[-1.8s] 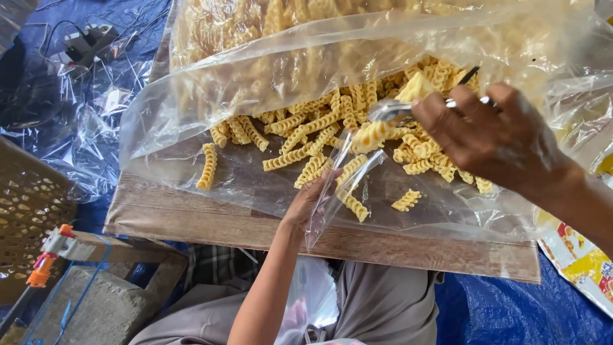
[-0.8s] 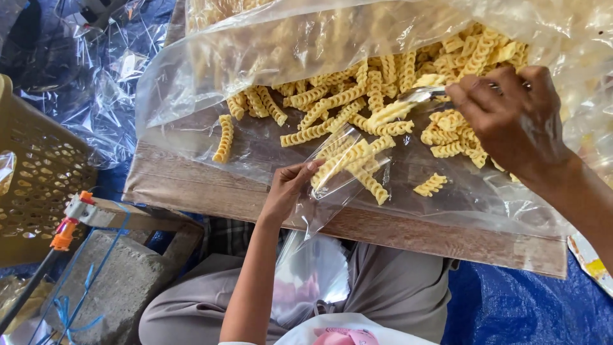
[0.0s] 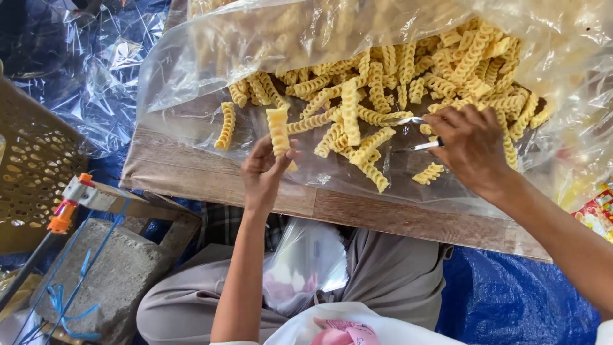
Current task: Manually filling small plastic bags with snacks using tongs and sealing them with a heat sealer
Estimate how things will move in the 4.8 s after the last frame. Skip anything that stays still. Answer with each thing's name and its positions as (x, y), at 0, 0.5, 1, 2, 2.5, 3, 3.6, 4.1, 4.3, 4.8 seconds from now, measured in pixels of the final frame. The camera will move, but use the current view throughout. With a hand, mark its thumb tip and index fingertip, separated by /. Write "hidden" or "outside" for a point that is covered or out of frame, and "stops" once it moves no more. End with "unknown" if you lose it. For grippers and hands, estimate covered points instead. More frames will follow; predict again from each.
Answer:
metal tongs: (421, 133) (418, 66) (396, 72) (433, 44) (410, 84) (397, 119) (367, 121) (405, 174) (413, 147) (438, 103)
small clear snack bag: (283, 142) (321, 168) (322, 163) (346, 177) (344, 186) (316, 170) (320, 168) (360, 296) (352, 274) (339, 207)
left hand: (292, 156)/(283, 134) (315, 195)/(312, 161) (316, 193)/(314, 180) (321, 201)/(321, 162) (342, 217)/(338, 181) (314, 184)/(302, 162) (320, 186)/(309, 155) (351, 344)/(364, 297) (358, 315)/(361, 289) (340, 249)/(345, 210)
right hand: (434, 144)/(428, 115) (433, 61)/(431, 43) (413, 51)/(420, 43) (446, 60)/(435, 21) (440, 105)/(420, 78) (414, 143)/(395, 118) (412, 104)/(385, 106) (413, 189)/(417, 160) (413, 154)/(409, 134) (465, 85)/(469, 84)

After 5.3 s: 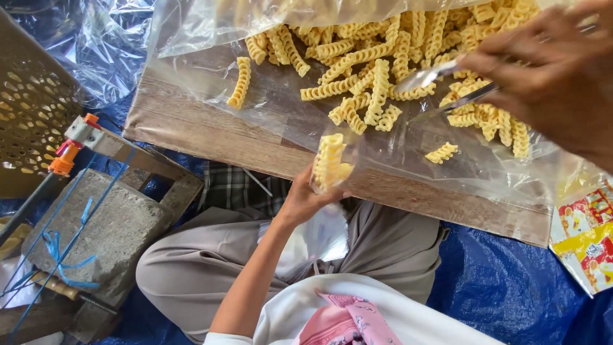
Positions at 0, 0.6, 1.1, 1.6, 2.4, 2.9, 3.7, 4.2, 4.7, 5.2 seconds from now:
metal tongs: (455, 84) (442, 74) (397, 66) (419, 28) (438, 92) (406, 123) stops
small clear snack bag: (333, 163) (339, 158) (315, 170) (344, 156) (332, 145) (335, 225) (298, 208) (224, 196) (145, 214) (127, 239)
left hand: (343, 197)/(338, 166) (344, 186)/(342, 169) (311, 193)/(322, 167) (344, 184)/(349, 152) (328, 173)/(330, 146) (328, 232)/(344, 213) (299, 209)/(287, 171) (137, 192)/(154, 186) (78, 247)/(49, 237) (35, 266)/(40, 284)
right hand: (485, 84)/(476, 51) (471, 56)/(461, 50) (412, 55)/(405, 53) (461, 11)/outside (436, 108)/(439, 74) (358, 168)/(339, 172) (295, 169)/(305, 140) (200, 152)/(213, 167) (129, 198)/(107, 178) (88, 200)/(102, 198)

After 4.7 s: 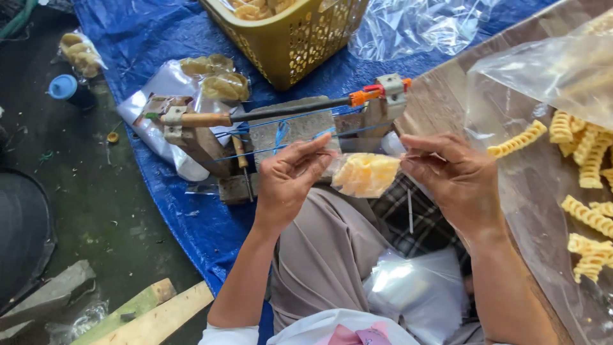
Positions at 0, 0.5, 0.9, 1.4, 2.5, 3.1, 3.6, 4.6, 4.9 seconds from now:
small clear snack bag: (366, 172) (311, 165) (311, 160) (322, 177) outside hidden hidden hidden hidden
small clear snack bag: hidden hidden hidden hidden hidden (506, 290) (447, 230) (569, 276) (591, 282)
left hand: (333, 160)/(330, 138) (267, 133)/(255, 145) (266, 131)/(252, 145) (271, 153)/(257, 162) (422, 332)/(425, 330) (466, 294)/(459, 291) (428, 232)/(427, 221) (566, 259)/(571, 268) (595, 276)/(591, 281)
right hand: (401, 164)/(406, 139) (335, 124)/(340, 130) (337, 118)/(339, 119) (348, 152)/(346, 155) (467, 310)/(460, 300) outside outside outside outside

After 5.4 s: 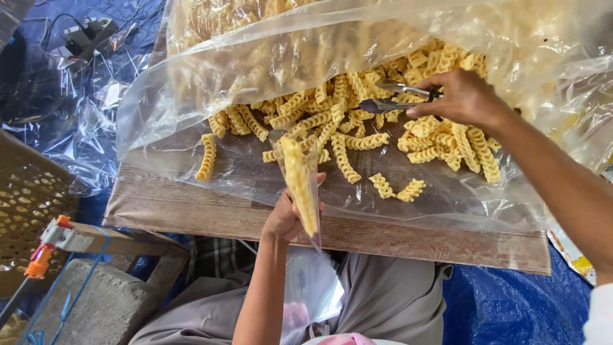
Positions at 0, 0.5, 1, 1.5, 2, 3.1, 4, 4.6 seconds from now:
metal tongs: (402, 98) (391, 94) (432, 81) (405, 103) (382, 160) (366, 145) (360, 171) (360, 171)
small clear snack bag: (300, 184) (313, 211) (313, 192) (324, 186) (293, 195) (278, 209) (73, 337) outside
left hand: (294, 210)/(313, 174) (313, 242)/(313, 205) (303, 213)/(309, 182) (316, 211)/(311, 183) (319, 219)/(311, 196) (316, 229)/(289, 170) (91, 294)/(92, 278) outside
right hand: (412, 110)/(422, 88) (403, 109)/(414, 85) (457, 81)/(453, 61) (441, 104)/(417, 73) (397, 167)/(394, 151) (362, 158)/(376, 122) (164, 233)/(155, 240) (75, 299)/(88, 295)

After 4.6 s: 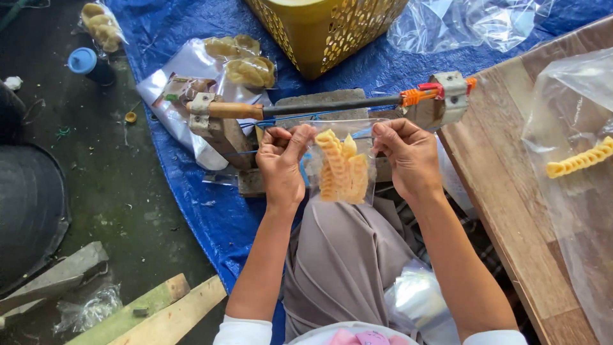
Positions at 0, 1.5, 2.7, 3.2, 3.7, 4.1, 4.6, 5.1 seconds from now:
small clear snack bag: (342, 163) outside hidden hidden hidden hidden hidden hidden
small clear snack bag: hidden hidden (508, 275) (482, 249) (553, 272) (600, 308) outside outside
left hand: (304, 127)/(289, 139) (431, 324)/(441, 314) (478, 273)/(471, 275) (456, 248)/(460, 242) (532, 260)/(533, 254) (590, 292)/(586, 293) outside outside
right hand: (377, 125)/(379, 130) (461, 271)/(458, 261) outside outside outside outside outside outside

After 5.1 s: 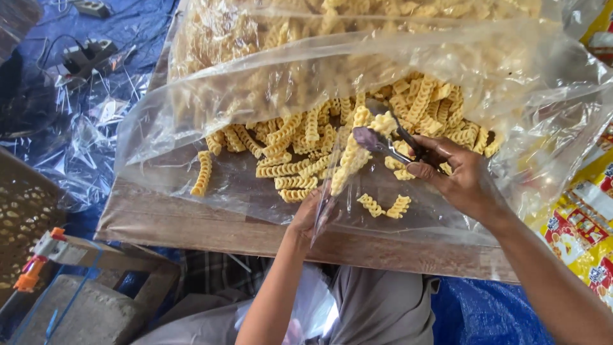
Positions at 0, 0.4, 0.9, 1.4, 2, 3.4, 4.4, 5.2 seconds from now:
metal tongs: (395, 141) (404, 121) (383, 161) (439, 93) (397, 128) (358, 166) (333, 167) (327, 158)
small clear snack bag: (337, 177) (338, 182) (314, 177) (329, 185) (323, 218) (277, 186) (307, 201) (284, 213)
left hand: (328, 185)/(337, 191) (323, 185)/(335, 184) (294, 193)/(305, 190) (304, 184)/(314, 182) (304, 249)/(312, 217) (274, 212)/(266, 181) (295, 226)/(296, 197) (279, 230)/(272, 206)
right hand: (410, 171)/(414, 141) (433, 146)/(426, 118) (403, 170)/(393, 144) (475, 97)/(471, 71) (420, 137)/(418, 100) (370, 170)/(365, 148) (386, 134)/(358, 140) (350, 155)/(348, 144)

